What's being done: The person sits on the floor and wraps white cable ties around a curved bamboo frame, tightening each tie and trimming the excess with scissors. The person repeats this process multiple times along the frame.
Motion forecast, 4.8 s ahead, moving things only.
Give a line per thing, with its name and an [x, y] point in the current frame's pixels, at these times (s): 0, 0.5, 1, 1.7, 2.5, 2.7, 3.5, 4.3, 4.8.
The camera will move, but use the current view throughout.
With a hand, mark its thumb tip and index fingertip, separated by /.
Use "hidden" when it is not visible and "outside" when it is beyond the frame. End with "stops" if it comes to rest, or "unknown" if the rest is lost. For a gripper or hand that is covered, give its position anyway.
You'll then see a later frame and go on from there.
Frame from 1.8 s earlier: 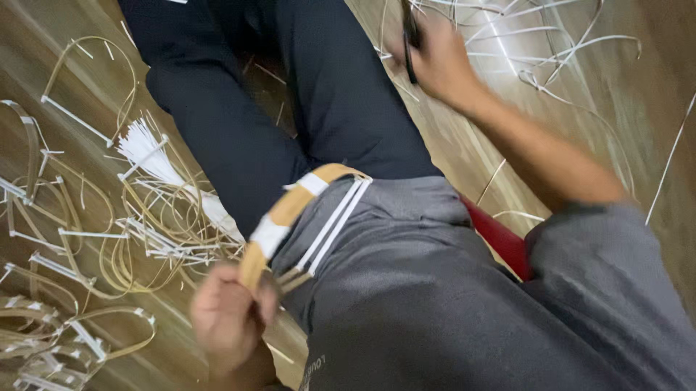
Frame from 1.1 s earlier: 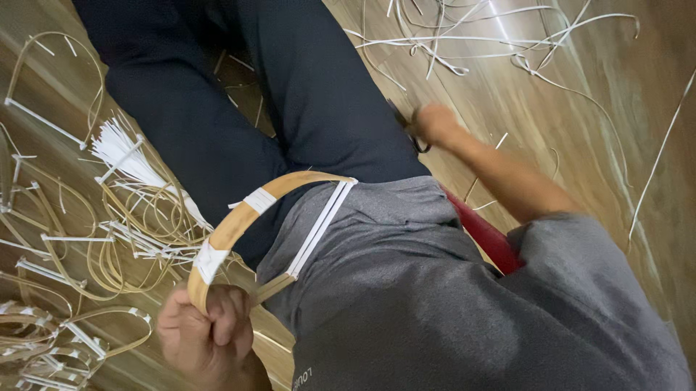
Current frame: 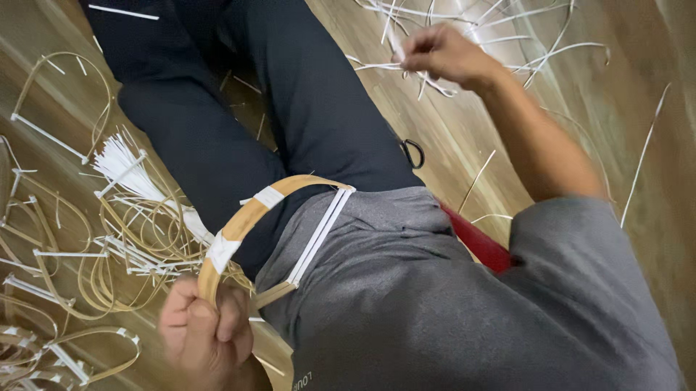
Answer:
curved bamboo frame with white bindings: [256, 212] [185, 198] [172, 189] [219, 192] [247, 179] [246, 180] [230, 171] [254, 182] [200, 156]
long white tie strip: [396, 48] [371, 163] [295, 179] [347, 184] [252, 233] [257, 237] [229, 246] [193, 234] [193, 244]
left hand: [194, 304]/[214, 304] [229, 283]/[205, 273] [216, 251]/[213, 246] [227, 252]/[239, 259] [241, 241]/[255, 241] [240, 239]/[256, 241] [220, 236]/[238, 249] [213, 238]/[240, 233] [242, 218]/[252, 221]
right hand: [393, 66]/[393, 64] [279, 246]/[267, 237] [241, 263]/[236, 255] [291, 324]/[269, 293] [255, 249]/[281, 246] [260, 252]/[289, 249] [236, 265]/[238, 254] [183, 236]/[178, 226] [221, 269]/[180, 252]

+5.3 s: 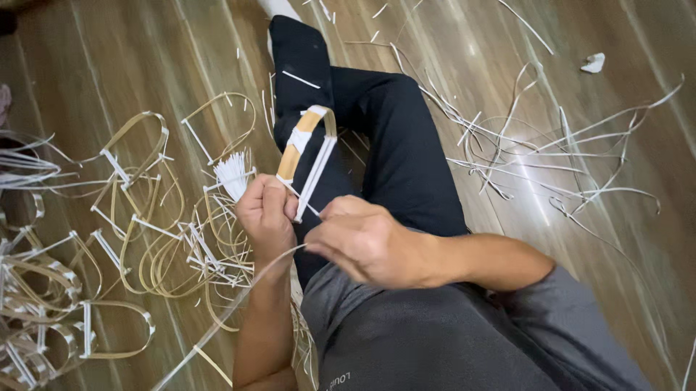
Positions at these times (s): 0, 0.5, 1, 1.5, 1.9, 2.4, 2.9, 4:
curved bamboo frame with white bindings: [301, 147] [319, 167] [227, 157] [304, 177] [381, 207] [332, 149] [268, 155] [302, 164]
long white tie strip: [285, 254] [313, 271] [314, 120] [318, 213] [318, 220] [323, 217] [328, 213] [333, 206]
left hand: [274, 179]/[285, 197] [291, 214]/[302, 224] [221, 193]/[234, 207] [288, 226]/[302, 239] [335, 241]/[350, 243] [347, 225]/[342, 222] [278, 199]/[284, 201] [271, 213]/[280, 230]
right hand: [312, 247]/[315, 240] [331, 218]/[334, 210] [409, 248]/[388, 207] [327, 215]/[326, 214] [306, 212]/[300, 205] [313, 241]/[300, 212] [343, 221]/[345, 202] [360, 213]/[350, 204]

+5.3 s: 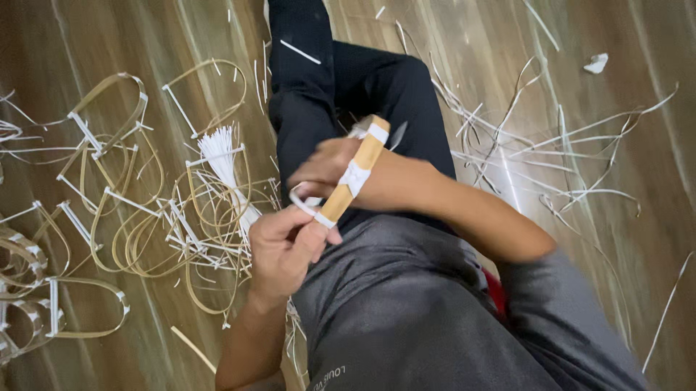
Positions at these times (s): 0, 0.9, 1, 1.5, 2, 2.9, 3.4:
curved bamboo frame with white bindings: [355, 177] [360, 145] [330, 137] [319, 145] [249, 134] [417, 189] [345, 146]
long white tie strip: [301, 202] [245, 241] [234, 249] [263, 232] [318, 133] [352, 195] [301, 182]
left hand: [321, 223]/[332, 228] [354, 196]/[347, 193] [337, 190]/[328, 187] [313, 197]/[311, 206] [248, 178]/[255, 196] [368, 220]/[376, 226] [338, 199]/[344, 197]
right hand: [311, 200]/[303, 184] [316, 244]/[300, 231] [327, 236]/[317, 227] [342, 223]/[334, 213] [417, 201]/[396, 168] [339, 183]/[328, 179] [362, 214]/[350, 183]

